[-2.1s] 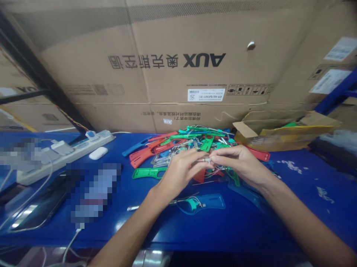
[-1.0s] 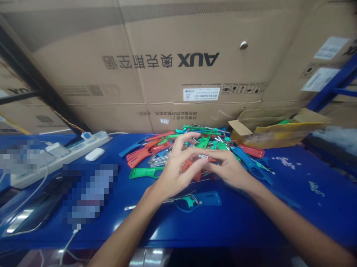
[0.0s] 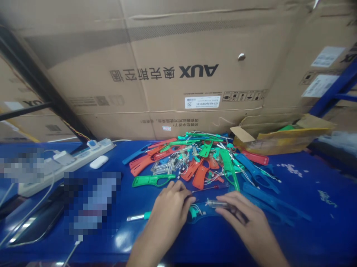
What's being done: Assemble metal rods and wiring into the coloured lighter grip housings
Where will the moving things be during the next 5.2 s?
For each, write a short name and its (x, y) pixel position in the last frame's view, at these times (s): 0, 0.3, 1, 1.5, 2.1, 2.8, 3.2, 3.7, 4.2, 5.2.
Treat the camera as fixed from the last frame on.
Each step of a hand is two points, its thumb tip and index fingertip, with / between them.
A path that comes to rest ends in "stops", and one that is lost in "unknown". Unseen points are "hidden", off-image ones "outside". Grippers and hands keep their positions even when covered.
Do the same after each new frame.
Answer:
clear lighter fuel tank: (220, 205) (217, 209) (214, 205) (209, 215) (207, 214) (206, 219) (206, 220) (205, 219) (205, 220) (205, 216)
blue lighter housing with metal rod: (193, 211) (195, 214) (190, 218) (188, 220) (188, 220) (187, 222) (188, 222) (187, 221) (188, 221) (191, 221)
left hand: (192, 197)/(194, 201) (198, 199)/(198, 204) (187, 213)/(198, 203) (187, 216)/(195, 209) (188, 219)/(197, 211) (188, 221)/(189, 200) (189, 224)/(193, 203) (187, 223)/(192, 201) (188, 224)/(194, 203) (189, 215)/(194, 217)
right hand: (217, 205)/(215, 201) (214, 211)/(212, 208) (209, 205)/(204, 202) (207, 218)/(202, 216) (205, 219)/(200, 212) (206, 223)/(199, 217) (206, 223)/(198, 216) (205, 223)/(196, 216) (204, 224)/(196, 215) (205, 218)/(196, 211)

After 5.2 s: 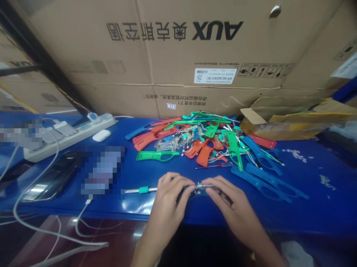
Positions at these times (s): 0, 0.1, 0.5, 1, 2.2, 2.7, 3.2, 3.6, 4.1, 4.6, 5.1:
blue lighter housing with metal rod: (193, 191) (193, 192) (194, 192) (194, 193) (187, 187) (187, 189) (187, 190) (187, 192) stops
left hand: (192, 186)/(196, 188) (192, 187)/(197, 188) (192, 186)/(197, 190) (193, 186)/(198, 190) (172, 187)/(176, 184) (170, 190)/(181, 187) (169, 191)/(182, 187) (170, 191)/(182, 188) (169, 192)/(182, 189) (176, 191)/(188, 182) (186, 188)/(190, 189)
right hand: (208, 189)/(199, 183) (208, 188)/(199, 183) (208, 188)/(197, 185) (208, 190)/(197, 187) (205, 185)/(201, 176) (208, 184)/(203, 183) (208, 186)/(202, 185) (212, 193)/(200, 188) (214, 197)/(197, 193) (217, 196)/(198, 192) (218, 195)/(192, 189)

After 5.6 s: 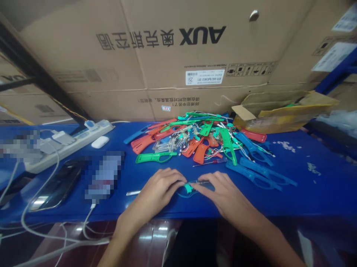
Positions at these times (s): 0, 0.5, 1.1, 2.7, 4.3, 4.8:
clear lighter fuel tank: (203, 182) (202, 184) (202, 185) (216, 179) stops
blue lighter housing with metal rod: (187, 189) (187, 191) (185, 190) (196, 183) stops
blue lighter housing cover: (263, 170) (263, 170) (263, 170) (263, 170) (273, 180) (270, 175)
left hand: (182, 183)/(186, 186) (184, 183)/(183, 187) (179, 190)/(178, 191) unknown
right hand: (213, 191)/(189, 185) (211, 193)/(188, 185) (208, 192)/(190, 187) (235, 200)/(223, 184) (264, 180)/(264, 169) (270, 178)/(285, 151)

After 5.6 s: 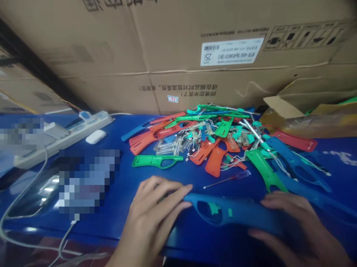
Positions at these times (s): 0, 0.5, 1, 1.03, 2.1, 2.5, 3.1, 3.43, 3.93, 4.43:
blue lighter housing with metal rod: (205, 207) (204, 204) (205, 208) (205, 209) (202, 201) (202, 191) (182, 231) (231, 259) (219, 260) outside
blue lighter housing cover: (231, 211) (225, 206) (220, 203) (221, 204) (220, 209) (223, 212) outside outside outside hidden
left hand: (183, 201)/(195, 189) (180, 205)/(189, 197) (179, 201)/(188, 195) (179, 202)/(188, 195) (185, 195)/(191, 195) outside/(106, 245) (163, 256)/(189, 257) (223, 252)/outside outside outside/(222, 241)
right hand: (251, 225)/(259, 204) (248, 219)/(241, 196) (244, 217)/(236, 195) (244, 218)/(234, 196) (236, 219)/(224, 197) (243, 226)/(229, 204) outside unknown

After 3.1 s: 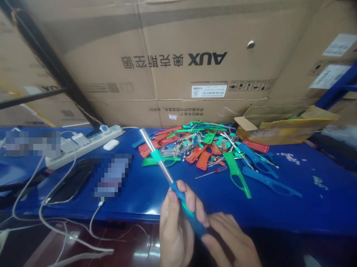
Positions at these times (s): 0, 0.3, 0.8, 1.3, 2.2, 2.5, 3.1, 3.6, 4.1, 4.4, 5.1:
blue lighter housing with metal rod: (182, 199) (212, 214) (203, 208) (213, 230) (153, 211) (182, 193) (177, 192) (167, 185) stops
blue lighter housing cover: (191, 215) (215, 234) (204, 223) (212, 252) (161, 234) (191, 209) (182, 206) (175, 195) stops
left hand: (174, 191)/(186, 192) (204, 197)/(220, 208) (201, 203)/(213, 212) (210, 216)/(204, 196) (151, 191)/(159, 191) (181, 172)/(184, 169) (176, 166)/(175, 167) (159, 169)/(165, 163) (162, 169)/(164, 162) (158, 169)/(162, 164) (157, 170)/(162, 165)
right hand: (207, 233)/(199, 221) (241, 154)/(222, 143) (197, 189)/(195, 181) (207, 212)/(199, 195) (330, 190)/(336, 200) (315, 194)/(323, 201) (254, 188)/(258, 187) (194, 193)/(192, 198) (193, 200)/(191, 208) (192, 199)/(185, 203) (195, 198)/(188, 202)

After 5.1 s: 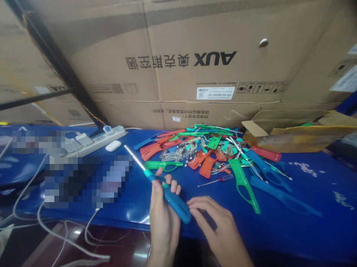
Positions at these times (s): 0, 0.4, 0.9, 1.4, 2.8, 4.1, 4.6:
blue lighter housing with metal rod: (165, 191) (162, 195) (187, 166) (174, 170) (178, 172) (184, 169) (183, 168)
blue lighter housing cover: (175, 203) (173, 204) (191, 180) (181, 181) (180, 184) (185, 184) (183, 181)
small red-handled screwdriver: (217, 181) (217, 181) (217, 181) (217, 181) (230, 189) (219, 205) (212, 206)
left hand: (156, 177)/(162, 170) (149, 180)/(156, 172) (189, 185)/(195, 181) (185, 183)/(191, 175) (179, 175)/(191, 172) (185, 177)/(194, 176) (184, 174)/(192, 177)
right hand: (196, 209)/(189, 214) (185, 222)/(183, 207) (197, 209)/(191, 200) (196, 204)/(192, 191) (245, 197)/(244, 197) (238, 205)/(231, 204) (226, 204)/(220, 205)

